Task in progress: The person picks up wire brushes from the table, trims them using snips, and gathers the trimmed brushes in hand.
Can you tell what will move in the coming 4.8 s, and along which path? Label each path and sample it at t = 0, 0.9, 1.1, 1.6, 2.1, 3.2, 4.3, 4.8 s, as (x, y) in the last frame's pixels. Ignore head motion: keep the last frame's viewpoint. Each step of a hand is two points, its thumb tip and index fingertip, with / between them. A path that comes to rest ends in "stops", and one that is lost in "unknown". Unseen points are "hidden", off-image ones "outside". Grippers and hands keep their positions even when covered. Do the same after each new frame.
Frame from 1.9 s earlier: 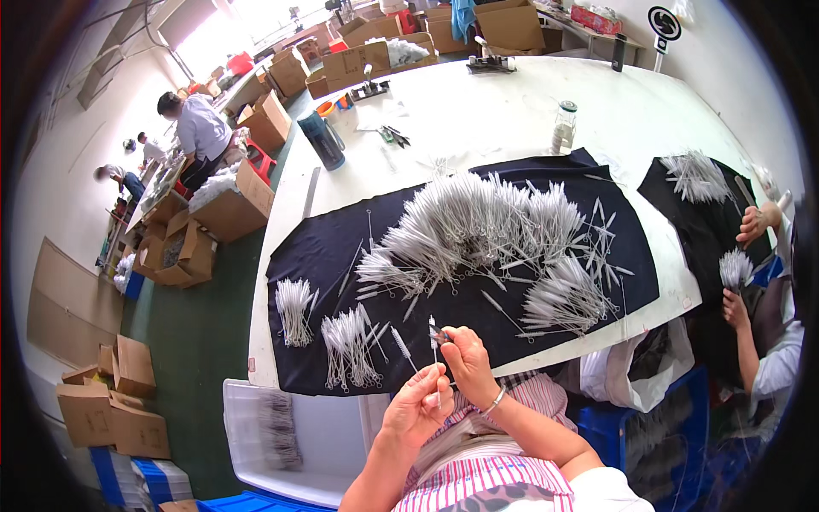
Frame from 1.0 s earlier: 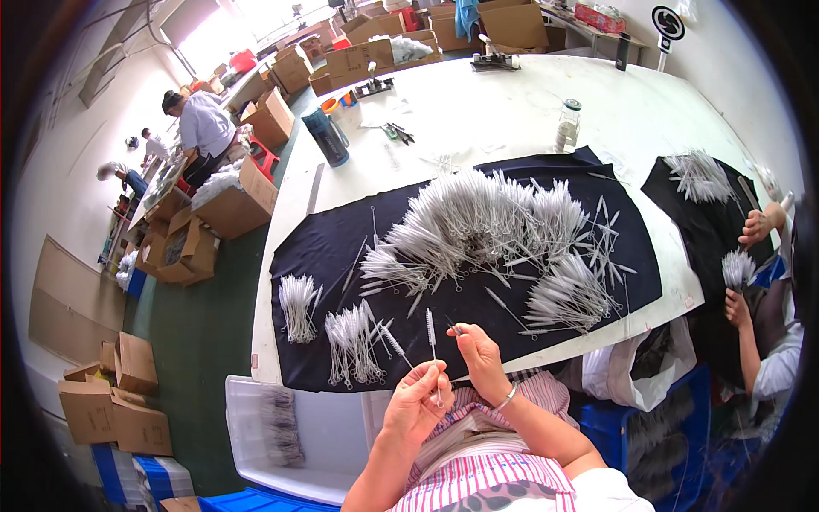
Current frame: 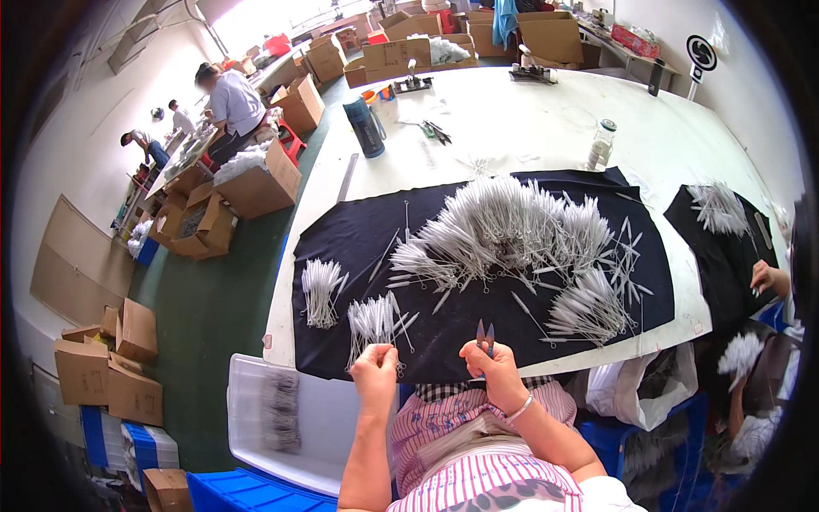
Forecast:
small metal snips: (485, 339) (485, 337) (480, 338) (482, 338) (475, 339) (474, 344) (467, 346) (480, 339)
white wire brush: (434, 338) (465, 330) (466, 331) (469, 336) (469, 336) (466, 340) (465, 344) (456, 341)
left hand: (395, 350)/(394, 349) (470, 363)/(476, 355) (472, 365)/(479, 357) (471, 365)/(480, 359) (469, 367)/(479, 361) (474, 371)/(475, 369) (472, 369)/(473, 371) (466, 368)/(465, 369)
right hand: (469, 348)/(463, 356) (492, 334)/(478, 335) (483, 346)/(479, 333) (480, 344)/(480, 334) (476, 348)/(475, 334) (478, 351)/(474, 340) (471, 352)/(466, 344) (480, 340)/(474, 335)

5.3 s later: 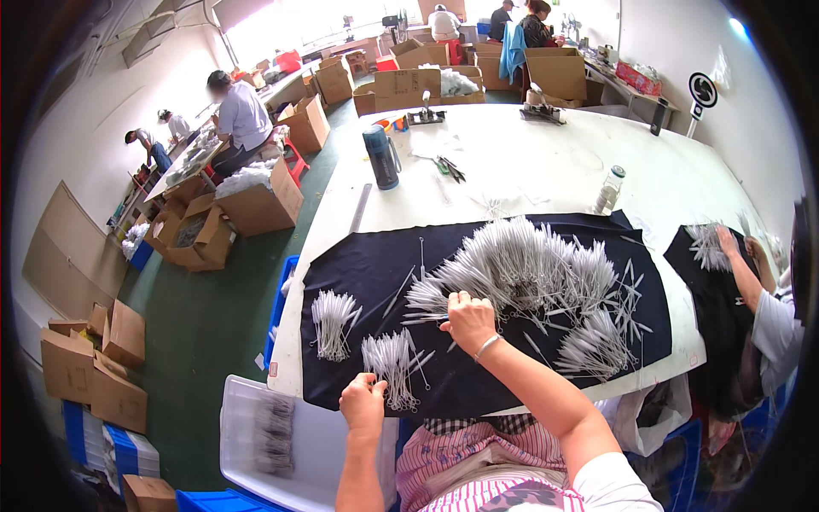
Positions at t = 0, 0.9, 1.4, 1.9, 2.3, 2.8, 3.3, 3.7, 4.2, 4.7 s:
small metal snips: hidden hidden hidden hidden (625, 325) (603, 314) (703, 269) (586, 354) (572, 363) (600, 341)
bunch of white wire brushes: hidden (484, 290) (504, 304) (523, 319) (539, 331) (543, 341) (522, 334) (511, 336) (515, 333) (512, 347)
left hand: (382, 384)/(370, 378) (448, 337)/(452, 339) (499, 322)/(512, 331) (502, 330)/(512, 340) (553, 347)/(551, 336) (548, 362)/(546, 368) (525, 346)/(539, 349) (519, 350)/(529, 337) (529, 351)/(534, 336) (527, 368)/(527, 359)
right hand: (447, 317)/(457, 306) (493, 328)/(481, 319) (516, 343)/(514, 352) (607, 318)/(602, 311) (610, 316)/(603, 317) (587, 308)/(585, 301) (682, 254)/(668, 259) (568, 351)/(560, 356) (568, 347)/(557, 348) (579, 336)/(568, 332)

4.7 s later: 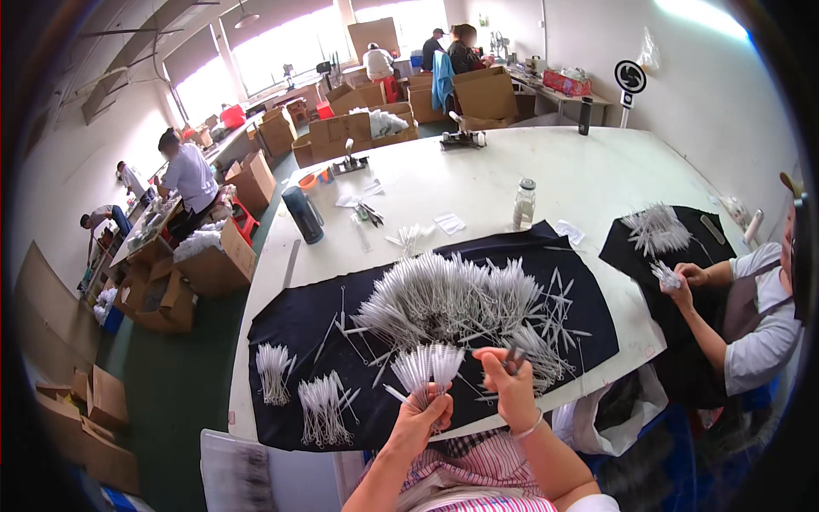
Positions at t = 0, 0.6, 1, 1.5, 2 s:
small metal snips: (514, 360) (505, 351) (487, 346) (471, 351) (474, 342)
left hand: (444, 395)/(446, 386) (441, 392)/(442, 400) (454, 407)/(441, 407) (459, 409)/(442, 400) (449, 409)/(436, 400)
right hand: (488, 358)/(480, 355) (479, 356)/(473, 350) (470, 354)/(472, 339) (461, 357)/(462, 347) (468, 346)/(466, 342)

